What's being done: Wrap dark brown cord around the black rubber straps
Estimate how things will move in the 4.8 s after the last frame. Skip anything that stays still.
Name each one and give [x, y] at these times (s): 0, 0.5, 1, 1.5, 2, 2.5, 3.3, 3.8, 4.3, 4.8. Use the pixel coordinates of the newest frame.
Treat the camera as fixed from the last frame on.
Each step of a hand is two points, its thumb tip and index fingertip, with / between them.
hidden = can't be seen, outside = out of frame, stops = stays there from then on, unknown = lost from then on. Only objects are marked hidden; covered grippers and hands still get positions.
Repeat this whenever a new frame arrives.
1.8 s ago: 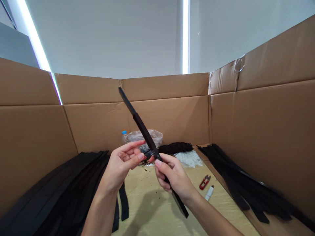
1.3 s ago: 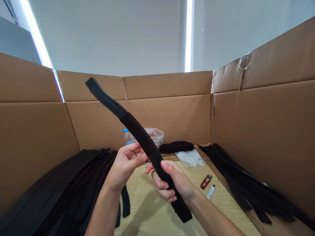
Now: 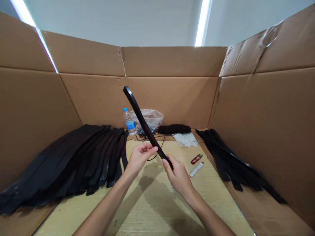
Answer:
curved black rubber strap: [153, 142] [150, 152] [148, 157] [149, 157] [150, 158] [152, 156] [152, 160] stops
dark brown cord: [157, 155] [158, 149] [154, 151] [155, 151] [155, 150] [156, 148] [145, 157] [146, 159] [154, 150] [154, 149]
left hand: [162, 148]/[157, 150] [153, 156]/[147, 167] [149, 160]/[145, 170] [150, 160]/[149, 169] [151, 162]/[150, 169] [151, 162]/[155, 162] [148, 165]/[150, 161] [149, 165]/[151, 162] [151, 165]/[149, 166] [151, 166]/[148, 166]
right hand: [163, 159]/[160, 162] [157, 170]/[158, 182] [154, 173]/[153, 185] [154, 172]/[156, 188] [156, 172]/[153, 182] [157, 169]/[157, 182] [157, 170]/[154, 180] [157, 170]/[155, 181] [157, 172]/[153, 185] [157, 173]/[152, 184]

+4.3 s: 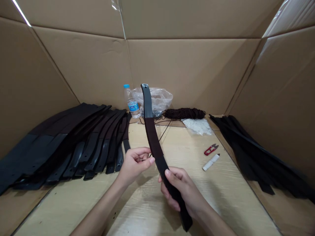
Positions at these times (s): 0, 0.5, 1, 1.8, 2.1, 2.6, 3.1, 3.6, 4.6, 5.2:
curved black rubber strap: [157, 152] [157, 151] [156, 155] [149, 142] [146, 147] [137, 144] [154, 145] [148, 144] [144, 148] [143, 145]
left hand: [157, 158]/[154, 158] [157, 158]/[154, 157] [157, 163]/[161, 158] [159, 154]/[159, 155] [156, 165]/[161, 153] [160, 161]/[154, 156] [156, 155]/[158, 156] [158, 156]/[158, 156] [159, 163]/[157, 159] [155, 160]/[158, 156]
right hand: [166, 169]/[159, 181] [165, 169]/[158, 180] [166, 174]/[159, 192] [167, 167]/[165, 176] [165, 169]/[162, 180] [162, 172]/[159, 171] [166, 166]/[163, 185] [165, 168]/[164, 181] [161, 171]/[163, 188] [162, 171]/[163, 187]

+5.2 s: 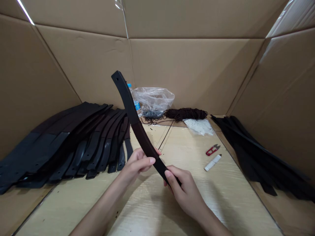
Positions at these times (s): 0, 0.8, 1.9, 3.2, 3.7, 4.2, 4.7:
curved black rubber strap: [146, 145] [147, 145] [150, 144] [155, 157] [153, 154] [151, 150] [149, 149]
dark brown cord: [163, 140] [162, 140] [164, 139] [173, 147] [170, 142] [168, 141] [167, 141]
left hand: [158, 160]/[160, 156] [163, 168]/[162, 162] [163, 161]/[160, 161] [161, 161]/[155, 168] [161, 160]/[153, 168] [157, 155]/[155, 161] [156, 155]/[154, 160]
right hand: [165, 170]/[165, 187] [165, 171]/[166, 187] [166, 169]/[166, 187] [178, 133]/[179, 134] [172, 133]/[172, 136] [179, 118]/[180, 117] [178, 117]/[179, 116]

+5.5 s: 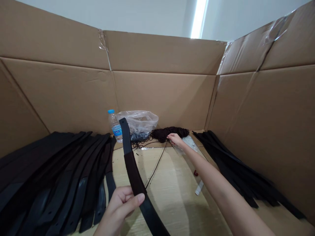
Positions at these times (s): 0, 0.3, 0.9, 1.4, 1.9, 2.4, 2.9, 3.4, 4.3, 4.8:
curved black rubber strap: [138, 186] [145, 180] [154, 163] [159, 149] [163, 136] [163, 134] [164, 130] [165, 129] [182, 110] [204, 62]
dark brown cord: [157, 164] [159, 163] [160, 160] [162, 157] [152, 162] [164, 149] [165, 146] [166, 143] [161, 128] [173, 116]
left hand: [147, 195]/[140, 205] [152, 188]/[141, 197] [162, 166]/[145, 162] [165, 154]/[153, 151] [169, 138]/[157, 138] [167, 135]/[159, 136] [168, 133]/[160, 134] [167, 132]/[161, 135] [157, 122]/[161, 122] [154, 132]/[155, 135]
right hand: [165, 136]/[165, 136] [165, 136]/[165, 137] [166, 135]/[164, 136] [165, 135]/[164, 137] [166, 136]/[165, 138] [167, 128]/[165, 130] [165, 131]/[164, 135] [163, 132]/[163, 134] [177, 113]/[177, 117] [194, 73]/[196, 78]

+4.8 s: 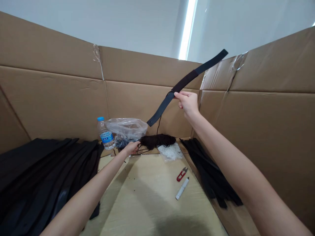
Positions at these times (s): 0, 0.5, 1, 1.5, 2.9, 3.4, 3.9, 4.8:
curved black rubber strap: [181, 85] [139, 154] [127, 205] [131, 193] [109, 179] [111, 180] [113, 181] [116, 180]
dark brown cord: [158, 126] [134, 185] outside [121, 225] [114, 214] [136, 201] [130, 210] [138, 194]
left hand: [142, 139]/[143, 142] [125, 150]/[133, 157] [129, 226]/[126, 221] [131, 205]/[130, 198] [117, 186]/[120, 179] [121, 189]/[119, 190] [124, 188]/[120, 193] [126, 190]/[125, 186]
right hand: [175, 92]/[176, 97] [141, 162]/[153, 168] [133, 218]/[141, 221] [132, 206]/[132, 202] unknown

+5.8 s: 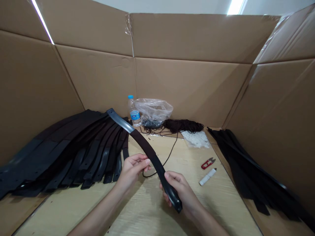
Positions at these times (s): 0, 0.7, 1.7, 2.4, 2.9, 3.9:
curved black rubber strap: [150, 151] [142, 152] [151, 154] [147, 156] [151, 153] [152, 156]
dark brown cord: [166, 160] [167, 157] [166, 154] [162, 154] [163, 152] [162, 151]
right hand: [164, 171]/[161, 185] [160, 180]/[156, 182] [164, 173]/[164, 187] [159, 183]/[158, 179] [164, 176]/[164, 188] [163, 175]/[160, 188]

